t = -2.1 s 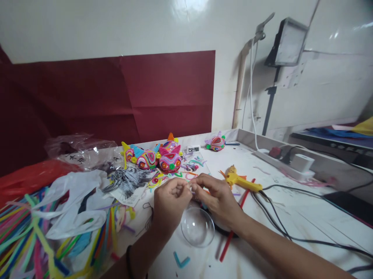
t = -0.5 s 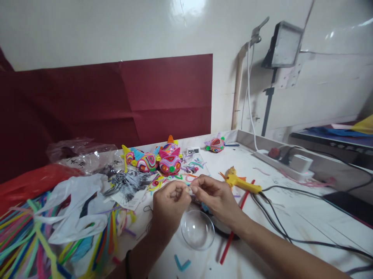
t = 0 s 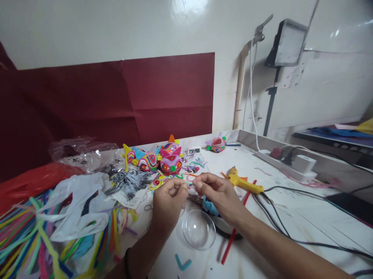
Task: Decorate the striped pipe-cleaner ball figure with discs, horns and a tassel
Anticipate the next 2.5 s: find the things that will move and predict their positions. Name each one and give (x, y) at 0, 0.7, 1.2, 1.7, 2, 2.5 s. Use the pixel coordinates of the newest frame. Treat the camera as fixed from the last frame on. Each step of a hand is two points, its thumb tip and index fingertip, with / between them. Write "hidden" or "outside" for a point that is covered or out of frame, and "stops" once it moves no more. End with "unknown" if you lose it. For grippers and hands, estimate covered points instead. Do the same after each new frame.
left hand: (186, 185)/(187, 190) (186, 184)/(187, 188) (182, 185)/(185, 180) (166, 190)/(167, 193) (168, 188)/(169, 189) (150, 187)/(153, 197)
right hand: (194, 180)/(195, 189) (197, 175)/(198, 182) (199, 174)/(199, 181) (196, 181)/(198, 188) (195, 201)/(197, 204) (200, 188)/(206, 199)

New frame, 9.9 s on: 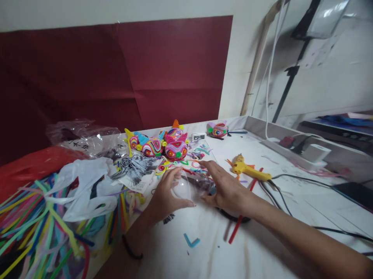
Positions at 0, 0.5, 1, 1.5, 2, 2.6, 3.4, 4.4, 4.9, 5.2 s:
clear plastic hemisphere: (183, 188) (189, 189) (187, 187) (188, 186) (187, 186) (187, 183) (188, 184) (188, 183) stops
left hand: (195, 206)/(182, 169) (195, 197)/(187, 167) (192, 195)/(187, 171) (198, 200)/(188, 169) (200, 205)/(192, 171) (191, 191)/(183, 168) (194, 201)/(184, 172) (187, 194)/(183, 169) (187, 185)/(182, 169) (181, 180)/(179, 166)
right hand: (204, 195)/(197, 165) (198, 205)/(193, 171) (198, 204)/(192, 172) (197, 203)/(191, 169) (200, 197)/(190, 171) (196, 200)/(190, 166) (197, 201)/(190, 167) (195, 201)/(191, 168) (193, 201)/(193, 165) (194, 198)/(194, 162)

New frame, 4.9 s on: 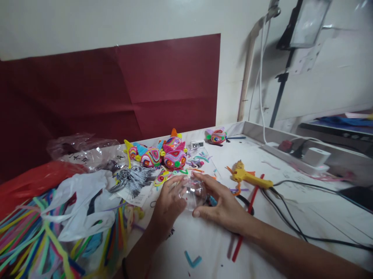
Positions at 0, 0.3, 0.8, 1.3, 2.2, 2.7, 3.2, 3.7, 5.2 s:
clear plastic hemisphere: (197, 193) (197, 192) (197, 195) (196, 195) (194, 196) (179, 165) (175, 148) (175, 149) (183, 161)
clear plastic hemisphere: (187, 193) (187, 192) (187, 195) (186, 195) (185, 196) (171, 165) (167, 148) (167, 149) (175, 160)
left hand: (184, 198)/(180, 180) (178, 192)/(177, 177) (180, 194)/(183, 178) (184, 197)/(184, 176) (183, 194)/(181, 175) (169, 164)/(166, 157) (164, 149)/(160, 140) (163, 148)/(162, 139) (180, 165)/(174, 147)
right hand: (192, 215)/(191, 175) (193, 211)/(192, 173) (195, 216)/(190, 176) (193, 218)/(191, 176) (192, 217)/(190, 178) (173, 184)/(176, 152) (166, 160)/(171, 136) (169, 165)/(175, 137) unknown

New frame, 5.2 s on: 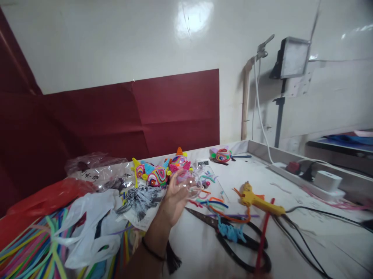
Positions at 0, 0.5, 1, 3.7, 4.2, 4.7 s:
clear plastic hemisphere: (191, 184) (193, 189) (215, 242) hidden (233, 186) hidden
clear plastic hemisphere: (184, 183) (186, 187) (209, 241) hidden (229, 183) hidden
left hand: (188, 188)/(181, 168) (188, 191)/(182, 171) (199, 193)/(193, 181) (203, 192)/(201, 193) (198, 190)/(195, 194) (195, 189)/(194, 192)

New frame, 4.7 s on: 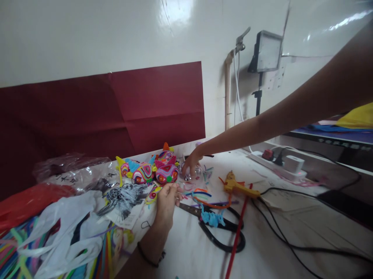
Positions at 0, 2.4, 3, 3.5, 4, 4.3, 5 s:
clear plastic hemisphere: hidden (212, 170) (203, 167) (192, 176) (192, 193) (192, 198) (194, 196)
clear plastic hemisphere: hidden (208, 170) (198, 168) (185, 178) (185, 195) (185, 200) (189, 200)
left hand: (179, 184)/(178, 187) (190, 189)/(192, 191) (186, 192)/(188, 197) (180, 178)/(181, 182) (166, 197)/(165, 207) (170, 201)/(173, 204) (166, 202)/(167, 208)

